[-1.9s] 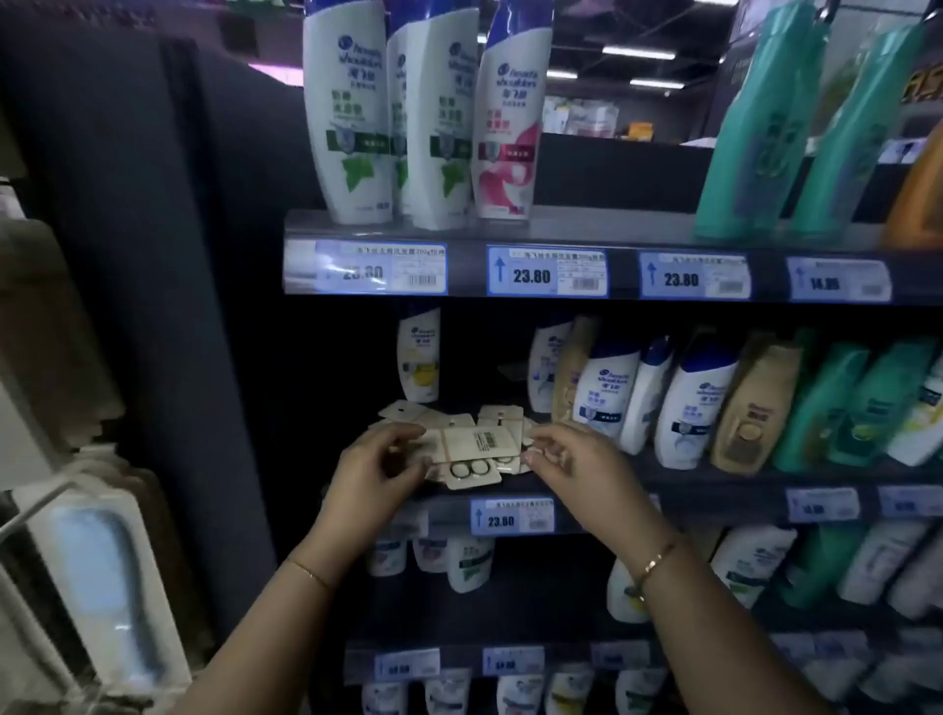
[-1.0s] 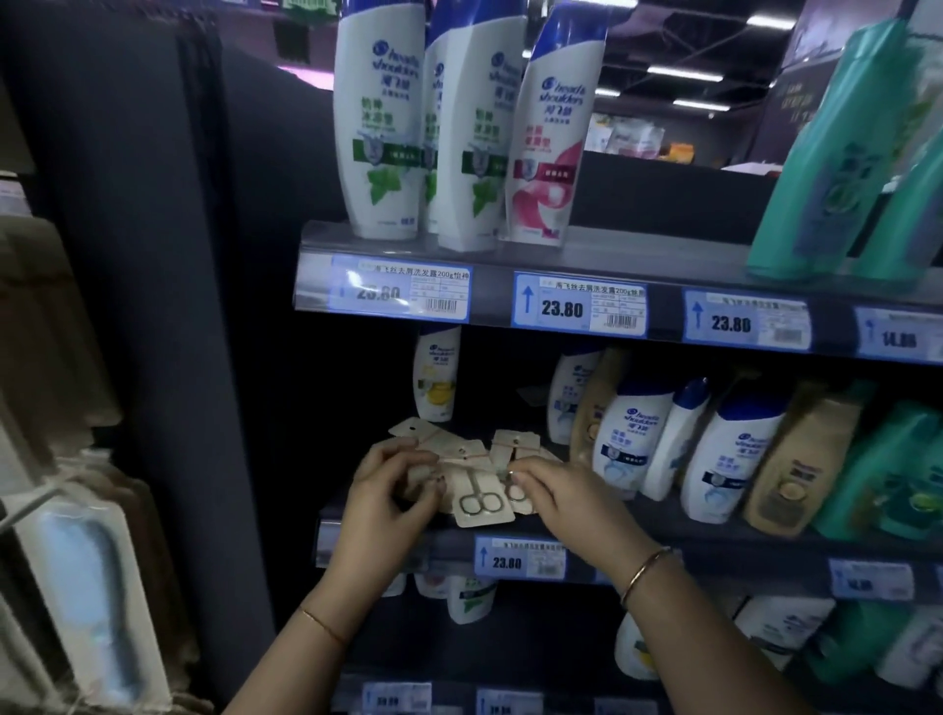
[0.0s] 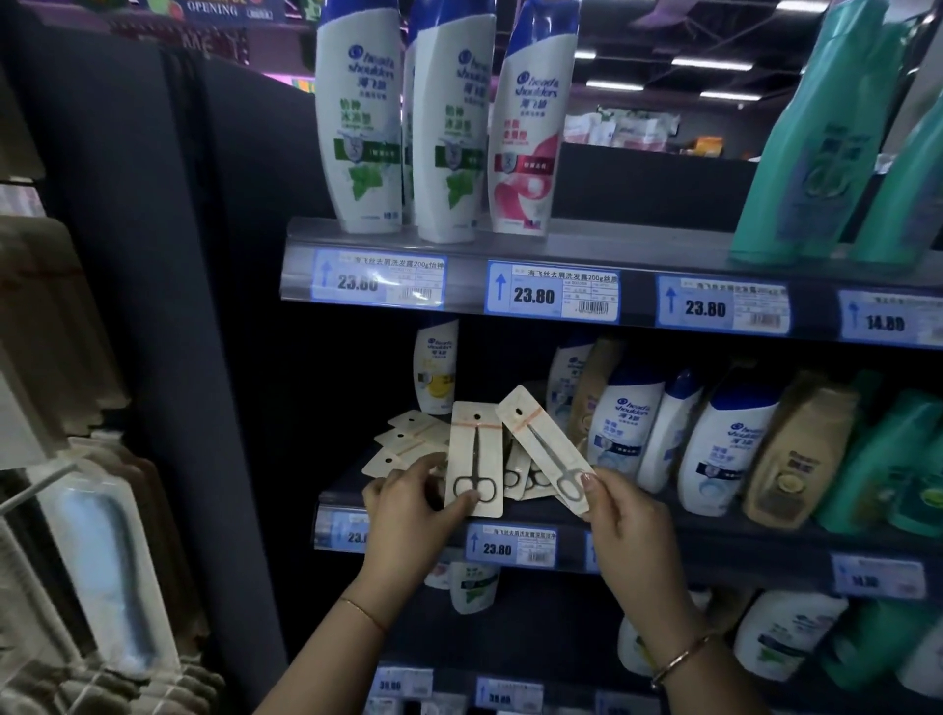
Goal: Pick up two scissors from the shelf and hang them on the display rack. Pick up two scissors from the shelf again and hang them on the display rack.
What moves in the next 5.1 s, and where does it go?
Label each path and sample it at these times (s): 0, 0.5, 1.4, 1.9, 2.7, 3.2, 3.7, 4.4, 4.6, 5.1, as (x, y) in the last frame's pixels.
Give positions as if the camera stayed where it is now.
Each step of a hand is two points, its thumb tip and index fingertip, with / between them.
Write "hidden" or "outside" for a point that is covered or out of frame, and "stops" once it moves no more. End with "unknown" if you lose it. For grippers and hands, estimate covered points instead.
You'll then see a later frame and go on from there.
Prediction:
carded small scissors: (548, 447) (546, 461) (103, 607) outside outside outside outside outside stops
carded small scissors: (476, 458) (467, 445) outside outside outside outside outside outside stops
left hand: (475, 483)/(448, 450) (456, 488)/(453, 484) outside outside outside outside outside outside outside (110, 706)/(125, 668)
right hand: (587, 482)/(570, 478) (562, 511)/(555, 497) (126, 685)/(155, 625) outside outside outside outside outside outside outside/(259, 688)

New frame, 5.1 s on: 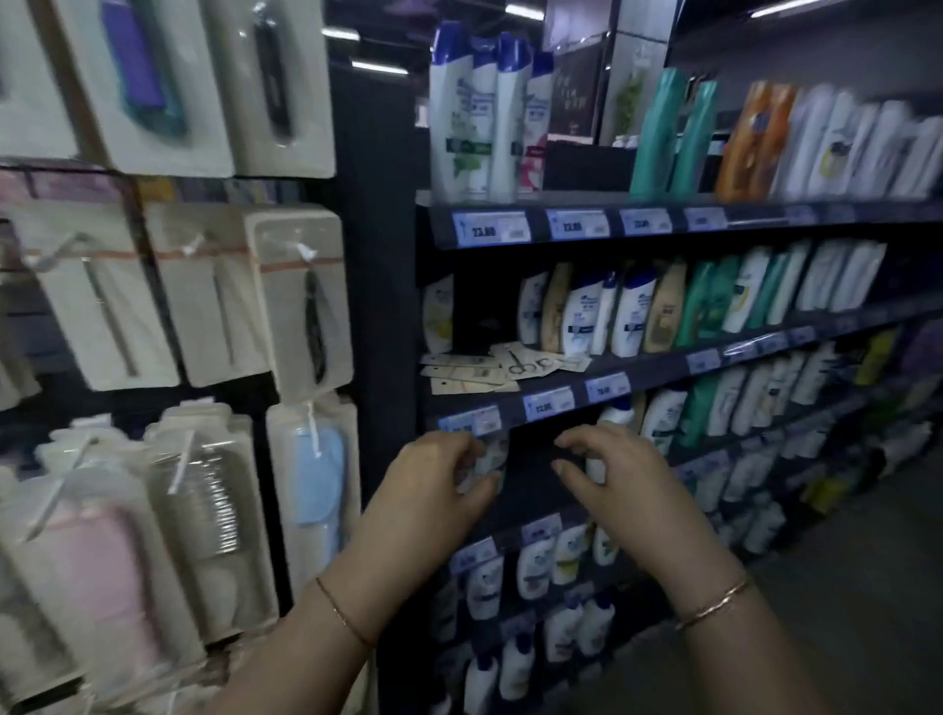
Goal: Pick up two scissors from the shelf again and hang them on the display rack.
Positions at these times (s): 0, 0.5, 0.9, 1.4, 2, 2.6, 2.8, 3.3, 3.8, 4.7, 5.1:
carded small scissors: (516, 360) (516, 360) (520, 360) (516, 361) (535, 341) (554, 347) (540, 352) (426, 403) outside outside outside
carded small scissors: (539, 361) (539, 361) (543, 357) (542, 357) (557, 339) (584, 346) (585, 353) (515, 388) (60, 450) outside outside
left hand: (495, 472)/(483, 461) (544, 388)/(538, 382) (535, 358)/(517, 357) (535, 360)/(509, 348) (545, 354)/(541, 350) (574, 366)/(561, 364) (562, 373)/(549, 366) (430, 452)/(422, 421) outside outside outside
right hand: (555, 461)/(552, 441) (588, 379)/(583, 373) (558, 357)/(559, 356) (545, 367)/(543, 350) (562, 353)/(557, 347) (597, 375)/(593, 361) (598, 383)/(595, 362) (531, 435)/(514, 410) (85, 527)/(54, 505) outside outside

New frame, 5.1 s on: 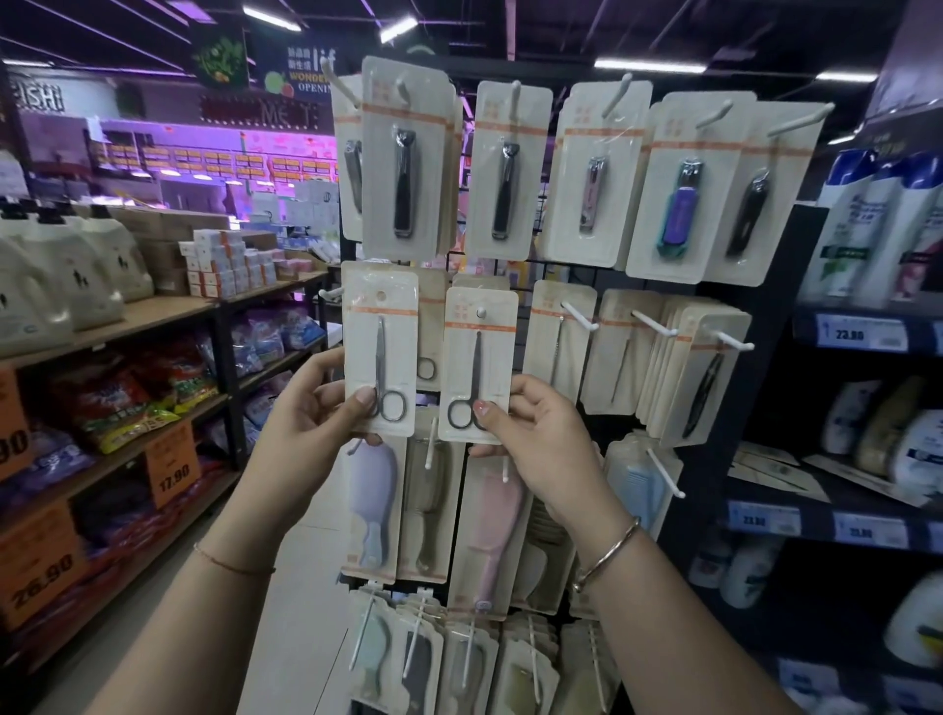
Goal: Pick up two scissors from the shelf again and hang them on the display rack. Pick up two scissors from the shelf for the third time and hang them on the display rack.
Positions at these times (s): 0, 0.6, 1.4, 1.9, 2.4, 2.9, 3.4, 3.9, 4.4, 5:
carded small scissors: (380, 351) (400, 340) (409, 333) (423, 322) stops
carded small scissors: (477, 364) (472, 353) (478, 342) stops
carded small scissors: (764, 462) (764, 462) (764, 462) (764, 462) (764, 462) (764, 462) (764, 462) (783, 469) (772, 469) (781, 464)
left hand: (371, 392)/(375, 355) (391, 370)/(388, 350) (398, 368)/(389, 351) (418, 417)/(408, 390) (731, 568)/(707, 537) (902, 558)/(868, 547) (861, 494)/(853, 487) (828, 482)/(782, 460) (817, 482)/(774, 465) (817, 480)/(793, 467)
right hand: (481, 409)/(485, 407) (475, 392)/(489, 397) (479, 379)/(493, 387) (553, 429)/(553, 412) (810, 571)/(809, 545) outside (925, 496)/(923, 493) (894, 485)/(917, 500) (867, 484)/(894, 500) (867, 486)/(887, 480)

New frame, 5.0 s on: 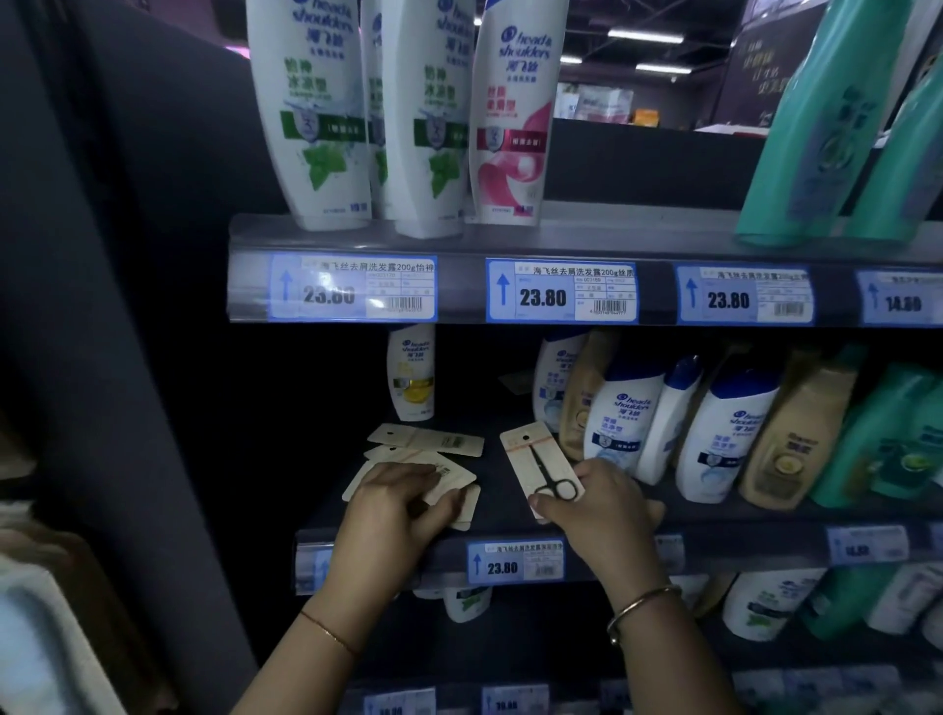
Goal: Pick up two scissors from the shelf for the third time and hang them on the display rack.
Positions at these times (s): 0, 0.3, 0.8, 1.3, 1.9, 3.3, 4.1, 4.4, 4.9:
carded small scissors: (541, 469) (549, 468) (570, 446) (585, 510) (576, 552) hidden hidden outside outside
carded small scissors: (429, 472) (434, 480) (453, 506) (504, 529) (494, 553) hidden outside outside outside
left hand: (455, 496)/(438, 476) (461, 512)/(447, 492) (484, 549)/(464, 521) (489, 566)/(495, 563) (513, 611)/(488, 576) unknown
right hand: (534, 489)/(570, 473) (545, 482)/(571, 467) (576, 477)/(572, 474) (591, 551)/(590, 546) (575, 606)/(571, 585) outside outside outside outside

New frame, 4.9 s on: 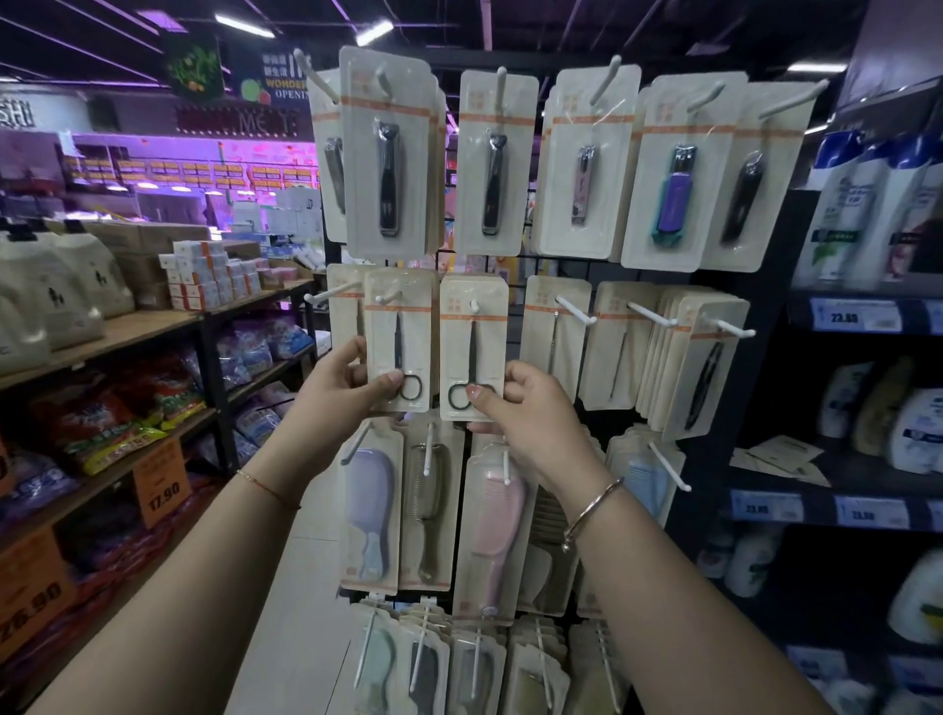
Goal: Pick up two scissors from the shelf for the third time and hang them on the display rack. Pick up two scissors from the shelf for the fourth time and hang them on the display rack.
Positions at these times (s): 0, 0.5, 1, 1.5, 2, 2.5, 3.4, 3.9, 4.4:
carded small scissors: (784, 451) (784, 451) (784, 451) (784, 451) (784, 451) (790, 452) (796, 455) (827, 432) (839, 431)
carded small scissors: (775, 466) (775, 466) (775, 466) (775, 466) (775, 466) (775, 466) (790, 466) (804, 465) (810, 463)
left hand: (398, 372)/(400, 356) (390, 375)/(384, 357) (437, 457)/(430, 445) (755, 591)/(732, 568) (884, 541)/(866, 531) (819, 472)/(814, 460) (794, 460)/(768, 463) (810, 470)/(778, 448) (803, 476)/(785, 438)
right hand: (470, 390)/(481, 392) (473, 387)/(491, 394) (578, 457)/(577, 444) (828, 582)/(825, 570) outside (854, 458)/(843, 448) (855, 445)/(838, 446) (887, 438)/(874, 441) (897, 447)/(882, 442)

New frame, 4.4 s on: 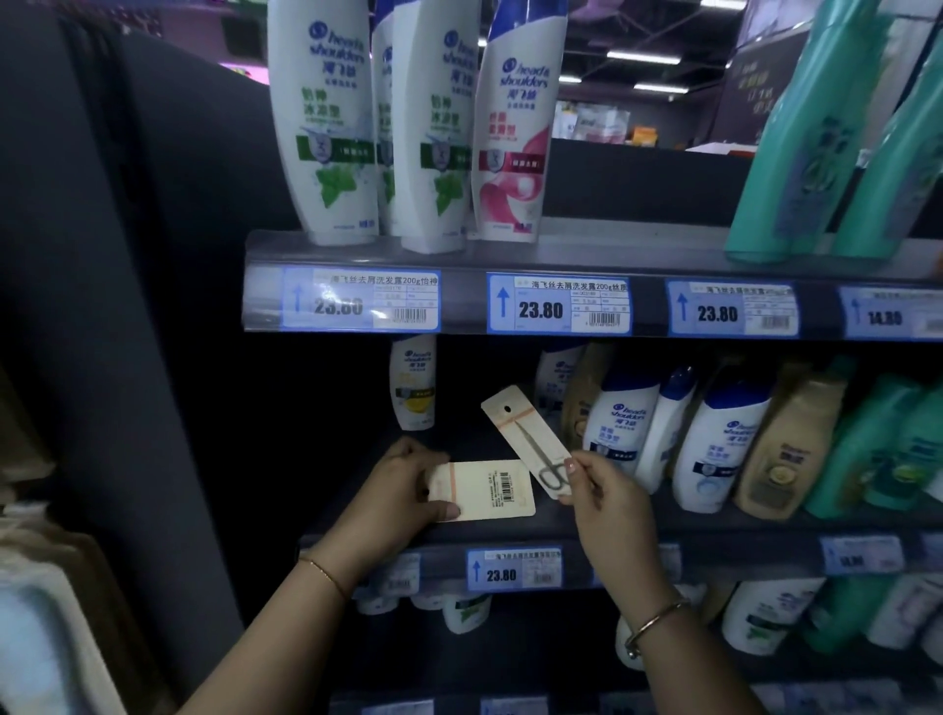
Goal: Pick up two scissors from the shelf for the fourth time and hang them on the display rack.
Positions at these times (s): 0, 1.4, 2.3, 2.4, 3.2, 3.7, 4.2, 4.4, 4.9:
carded small scissors: (530, 441) (624, 550) (353, 671) outside outside outside outside outside outside
carded small scissors: (480, 489) (570, 568) (211, 676) outside outside outside outside outside outside
left hand: (453, 513)/(453, 457) (533, 543)/(532, 484) outside outside unknown
right hand: (571, 468)/(562, 459) (650, 618)/(639, 603) outside outside outside outside outside outside outside

